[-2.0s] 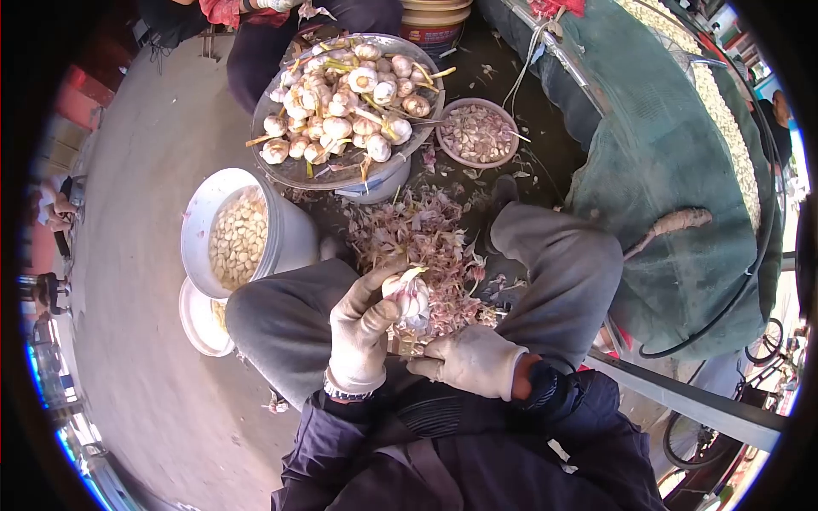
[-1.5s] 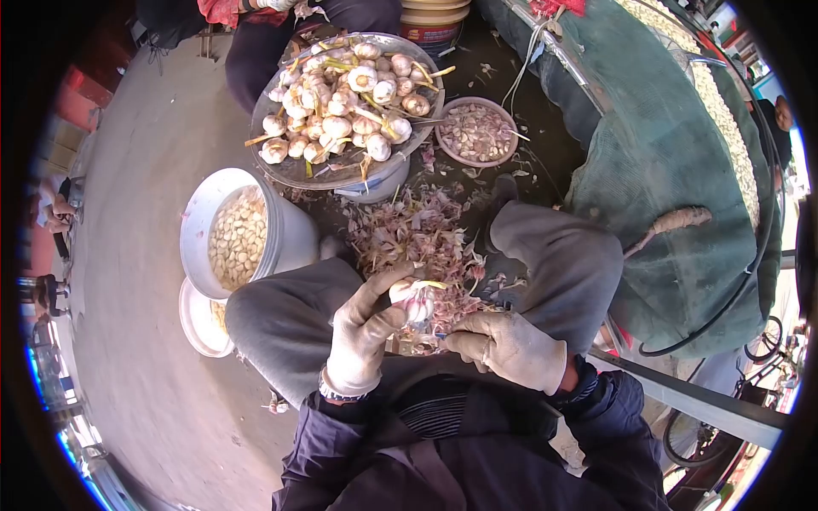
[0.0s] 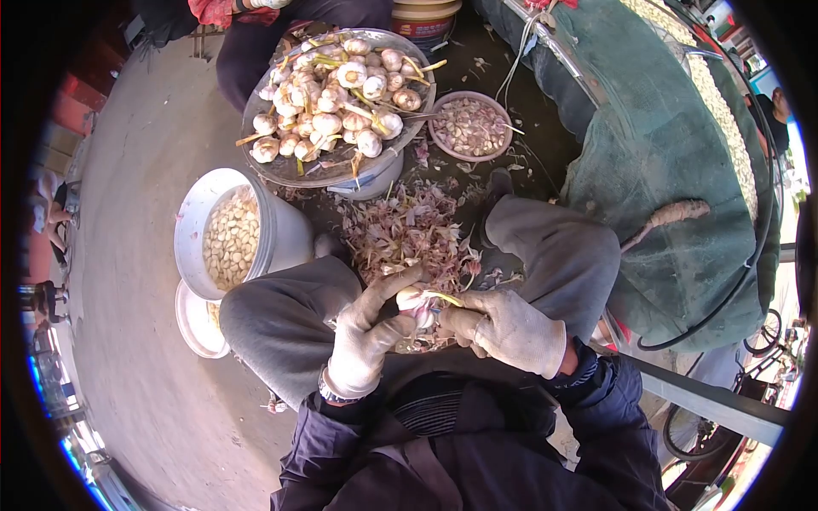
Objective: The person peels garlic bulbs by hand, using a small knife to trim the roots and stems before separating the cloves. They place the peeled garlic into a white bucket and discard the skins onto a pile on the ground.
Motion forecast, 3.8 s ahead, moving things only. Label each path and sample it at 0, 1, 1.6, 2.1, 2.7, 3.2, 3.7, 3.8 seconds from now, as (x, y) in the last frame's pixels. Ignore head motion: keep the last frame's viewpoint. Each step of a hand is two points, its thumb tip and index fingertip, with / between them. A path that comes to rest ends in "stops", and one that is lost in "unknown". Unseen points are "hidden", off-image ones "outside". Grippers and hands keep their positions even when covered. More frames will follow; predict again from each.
garlic bulb with stem: (418, 307) (434, 314) (428, 320) (418, 311) (399, 292) (407, 301) (414, 306) (414, 307)
small knife with brown handle: hidden hidden hidden hidden (424, 362) (425, 329) hidden hidden
left hand: (413, 318)/(414, 271) (446, 334)/(436, 290) (421, 324)/(434, 292) (409, 310)/(420, 285) (380, 294)/(393, 259) (397, 311)/(404, 270) (406, 313)/(414, 275) (409, 315)/(414, 272)
right hand: (453, 324)/(442, 321) (440, 319)/(460, 349) (437, 349)/(430, 332) (416, 368)/(427, 350) (436, 374)/(425, 362) (434, 329)/(435, 331) (442, 331)/(419, 306) (442, 333)/(417, 308)

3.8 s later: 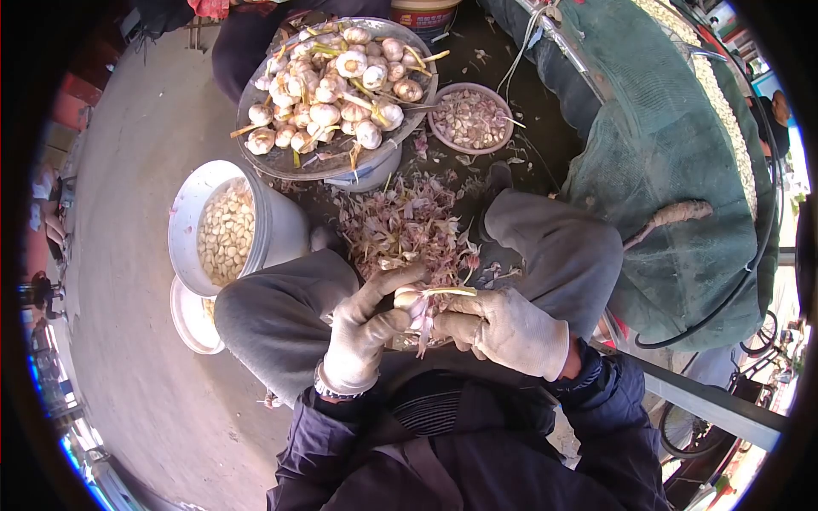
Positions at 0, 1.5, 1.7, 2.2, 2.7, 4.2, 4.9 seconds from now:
garlic bulb with stem: (415, 307) (403, 292) (402, 292) (403, 294) (403, 298) (436, 319) (423, 310)
left hand: (411, 315)/(415, 270) (388, 294)/(392, 257) (385, 295)/(391, 258) (397, 307)/(396, 262) (401, 312)/(398, 265) (434, 342)/(442, 291) (417, 317)/(425, 283)
right hand: (445, 334)/(419, 308) (417, 360)/(405, 349) (423, 366)/(410, 360) (423, 344)/(441, 359) (443, 339)/(437, 341) (442, 333)/(430, 334) (421, 359)/(424, 345)

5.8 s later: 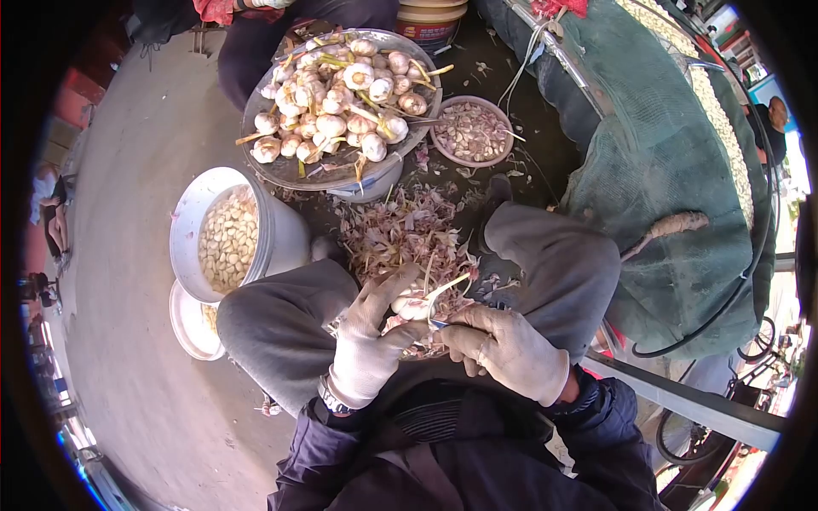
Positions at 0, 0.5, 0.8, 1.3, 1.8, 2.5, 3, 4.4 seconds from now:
garlic bulb with stem: (412, 305) (420, 314) (422, 315) (440, 330) (442, 337) (426, 327) (384, 276) (263, 112)
small knife with brown handle: (438, 324) (444, 321) (442, 320) hidden hidden hidden (397, 351) hidden
left hand: (419, 327)/(410, 270) (429, 332)/(419, 277) (427, 333)/(421, 278) (444, 347)/(445, 289) (449, 361)/(460, 314) (423, 340)/(426, 300) (365, 279)/(380, 249) (234, 121)/(258, 102)
right hand: (449, 341)/(438, 336) (456, 334)/(449, 343) (454, 330)/(444, 341) (451, 332)/(454, 350) (453, 359)/(448, 356) (425, 371)/(425, 355) (433, 364)/(405, 355) (335, 210)/(314, 195)

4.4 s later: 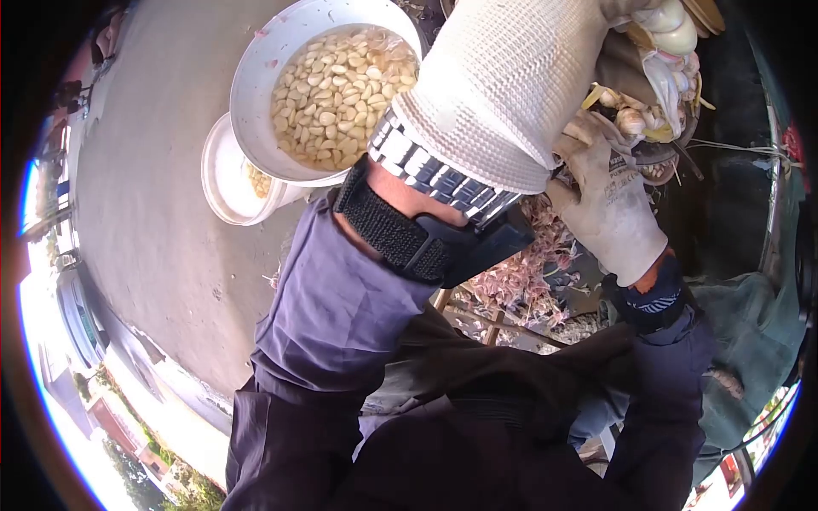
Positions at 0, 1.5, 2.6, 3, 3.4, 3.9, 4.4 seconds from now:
garlic bulb with stem: (667, 28) (695, 157) (678, 191) (673, 193) (675, 164) (700, 172) (692, 186)
left hand: outside (690, 205)/(710, 111) (667, 213)/(712, 148) (662, 217)/(708, 152) (674, 200)/(681, 120) (714, 211)/(707, 145) (703, 207)/(703, 173)
right hand: (561, 178)/(549, 140) (711, 191)/(701, 163) (693, 200)/(673, 173) (688, 195)/(671, 173) (703, 193)/(679, 158) (713, 205)/(690, 194) (705, 200)/(683, 197)

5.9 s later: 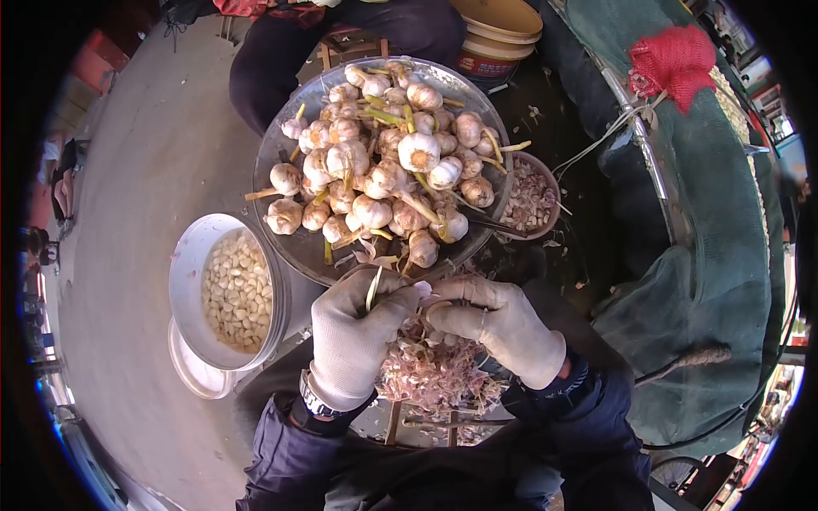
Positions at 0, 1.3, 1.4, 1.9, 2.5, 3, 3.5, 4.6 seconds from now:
garlic bulb with stem: (406, 300) (437, 312) (436, 312) (435, 324) (434, 320) (445, 324) (427, 302) (435, 306)
left hand: (412, 296)/(410, 295) (464, 346)/(451, 271) (462, 344)/(447, 271) (450, 344)/(445, 266) (450, 337)/(440, 277) (462, 346)/(451, 293) (444, 334)/(445, 272) (443, 328)/(441, 293)
right hand: (434, 318)/(421, 300) (455, 297)/(454, 286) (453, 298)/(453, 287) (445, 301)/(439, 299) (438, 294)/(434, 291) (453, 289)/(444, 291) (468, 282)/(445, 291) (430, 314)/(436, 284)

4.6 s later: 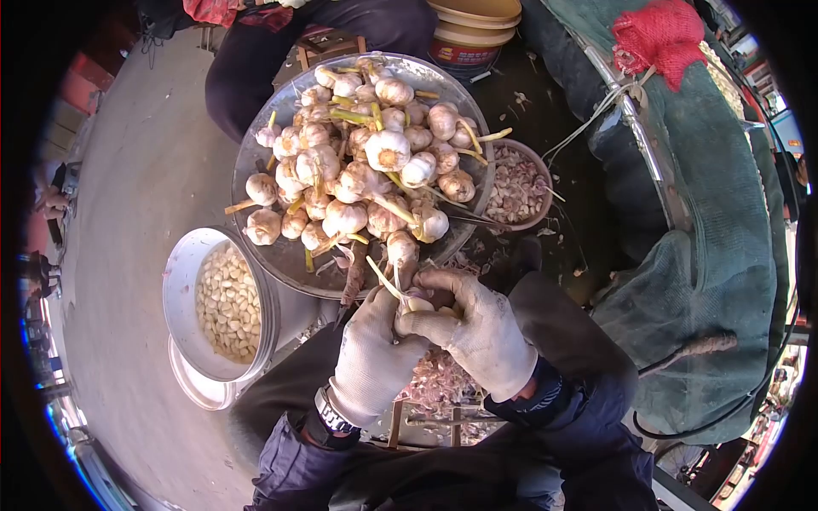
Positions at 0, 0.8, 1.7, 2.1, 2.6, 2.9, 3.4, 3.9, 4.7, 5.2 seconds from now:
garlic bulb with stem: (413, 312) (407, 311) (408, 308) (421, 316) (422, 328) (422, 322) (420, 318) stops
left hand: (424, 333)/(420, 298) (430, 331)/(425, 302) (433, 331)/(422, 296) (427, 335)/(418, 277) (432, 338)/(422, 297) (441, 337)/(426, 304) (441, 337)/(428, 311) (442, 332)/(430, 307) (434, 336)/(423, 312) (428, 337)/(420, 304)
right hand: (405, 322)/(413, 289) (445, 278)/(424, 294) (412, 309)/(412, 302) (420, 307)/(422, 296) (425, 305)/(431, 308) (437, 292)/(432, 299) (436, 293)/(431, 302) (448, 287)/(437, 294) (429, 314)/(436, 303) (418, 320)/(426, 316)

